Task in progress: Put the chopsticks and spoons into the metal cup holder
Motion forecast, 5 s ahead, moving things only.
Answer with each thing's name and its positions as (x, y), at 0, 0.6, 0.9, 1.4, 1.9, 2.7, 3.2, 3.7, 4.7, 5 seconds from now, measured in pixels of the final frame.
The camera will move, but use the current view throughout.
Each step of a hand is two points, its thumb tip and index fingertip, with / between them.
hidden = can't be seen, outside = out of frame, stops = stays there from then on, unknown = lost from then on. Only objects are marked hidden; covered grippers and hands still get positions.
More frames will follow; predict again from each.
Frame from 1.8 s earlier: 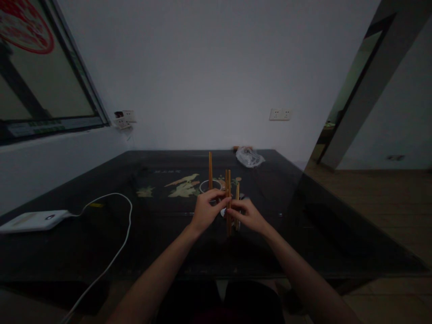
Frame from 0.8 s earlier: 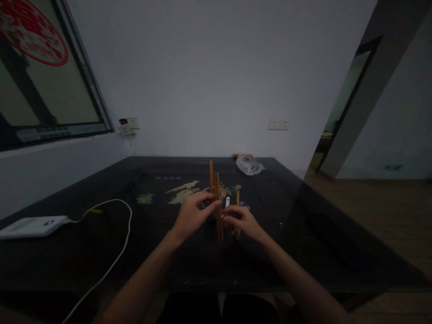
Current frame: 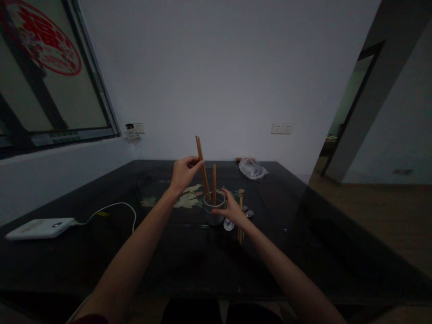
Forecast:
pair of wooden chopsticks: (203, 167) (209, 178) (211, 182) (211, 184) stops
left hand: (204, 162)/(203, 163) (210, 174)/(210, 175) (212, 178)/(212, 180) (212, 182)/(212, 184) (213, 183)/(212, 185) (212, 183)/(212, 185) (214, 184)/(212, 186) (204, 185)/(205, 183) (203, 191)/(207, 191) (197, 187)/(200, 186)
right hand: (212, 212)/(219, 188) (211, 212)/(217, 193) (211, 213)/(217, 193) (212, 213)/(217, 193) (212, 213)/(216, 193) (212, 212)/(217, 193) (212, 212)/(216, 193) (212, 212)/(218, 190) (214, 212)/(221, 188) (224, 198)/(229, 184)

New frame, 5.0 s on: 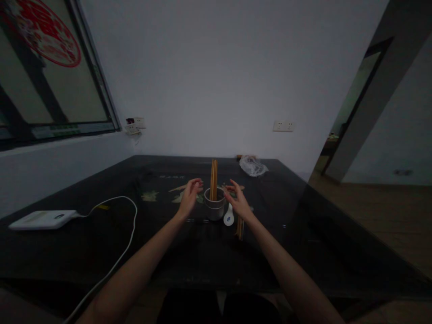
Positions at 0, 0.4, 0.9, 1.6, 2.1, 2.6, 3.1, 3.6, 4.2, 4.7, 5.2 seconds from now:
pair of wooden chopsticks: (241, 223) (241, 223) (241, 223) (240, 215) (241, 217) (240, 216) (237, 217) (238, 214) (234, 202) stops
left hand: (199, 183)/(201, 182) (205, 190)/(209, 189) (239, 241)/(246, 241) (236, 236)/(246, 233) (236, 239)/(245, 234) (236, 239)/(244, 234) (235, 238)/(244, 235) (231, 223)/(235, 224) (232, 216)/(233, 215) (231, 216)/(231, 218) (232, 216)/(232, 219)
right hand: (224, 194)/(230, 181) (243, 186)/(243, 183) (246, 195)/(244, 197) (242, 198)/(243, 200) (237, 202)/(241, 201) (235, 202)/(240, 199) (237, 200)/(239, 199) (235, 193)/(238, 198) (231, 194)/(234, 199) (229, 198)/(229, 199) (228, 200)/(227, 199)

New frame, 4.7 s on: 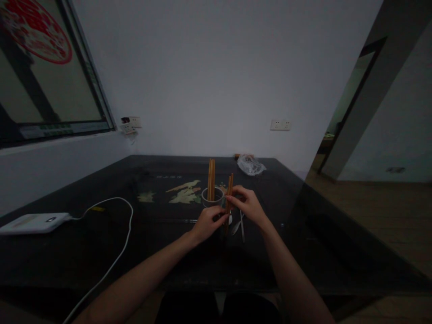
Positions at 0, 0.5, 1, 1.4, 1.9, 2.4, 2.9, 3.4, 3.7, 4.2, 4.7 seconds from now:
pair of wooden chopsticks: (228, 204) (228, 205) (230, 203) (230, 200) (234, 165) (219, 176) (217, 181) stops
left hand: (229, 215)/(229, 218) (230, 215)/(230, 218) (208, 193)/(208, 186) (218, 205)/(205, 183) (218, 206)/(211, 189) stops
right hand: (226, 197)/(227, 198) (226, 200)/(225, 199) (228, 196)/(229, 198) (232, 192)/(230, 192) (235, 158)/(234, 160) (218, 171)/(219, 173) (217, 178)/(218, 180) (214, 178)/(218, 181) (214, 179)/(217, 181) stops

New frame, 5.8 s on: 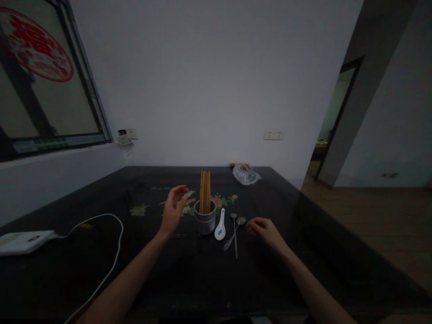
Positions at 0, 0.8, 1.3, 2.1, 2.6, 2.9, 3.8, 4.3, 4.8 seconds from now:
left hand: (187, 195)/(184, 187) (186, 202)/(186, 210) unknown

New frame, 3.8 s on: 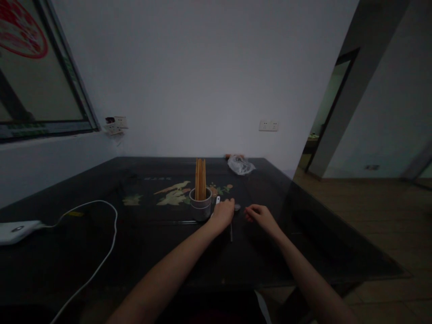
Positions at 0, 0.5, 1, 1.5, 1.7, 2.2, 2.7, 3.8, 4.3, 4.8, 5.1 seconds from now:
metal spoon: (231, 225) (231, 225) (230, 224) (232, 212) (229, 205) (175, 171) (191, 175) (195, 184) (192, 186) stops
left hand: (232, 207)/(232, 205) (232, 209)/(230, 208) (231, 212)/(230, 214) (237, 210)/(235, 213) (231, 196)/(231, 201) (172, 166)/(173, 166) (192, 177)/(191, 177) (195, 181)/(194, 186) (190, 177)/(188, 175) (181, 191)/(184, 190) (183, 190)/(188, 191)
right hand: (244, 208)/(246, 215) (245, 208)/(246, 214) (245, 208)/(246, 214) (248, 205)/(248, 211) (248, 202)/(248, 207) (216, 185)/(216, 179) (194, 205)/(207, 183) (196, 205)/(206, 186) (195, 205)/(206, 185) stops

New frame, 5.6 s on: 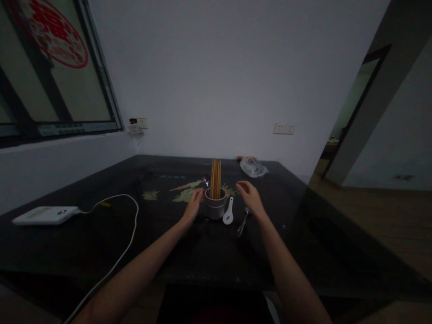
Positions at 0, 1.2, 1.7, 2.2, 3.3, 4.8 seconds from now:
metal spoon: (244, 222) (248, 222) (255, 206) (254, 187) (220, 185) (221, 189)
left hand: (202, 190)/(206, 191) (218, 208)/(214, 192) stops
right hand: (237, 186)/(237, 184) (244, 207)/(250, 207) (249, 192)/(251, 195) (263, 173)/(264, 177) (222, 184)/(226, 184) (227, 184)/(228, 179)

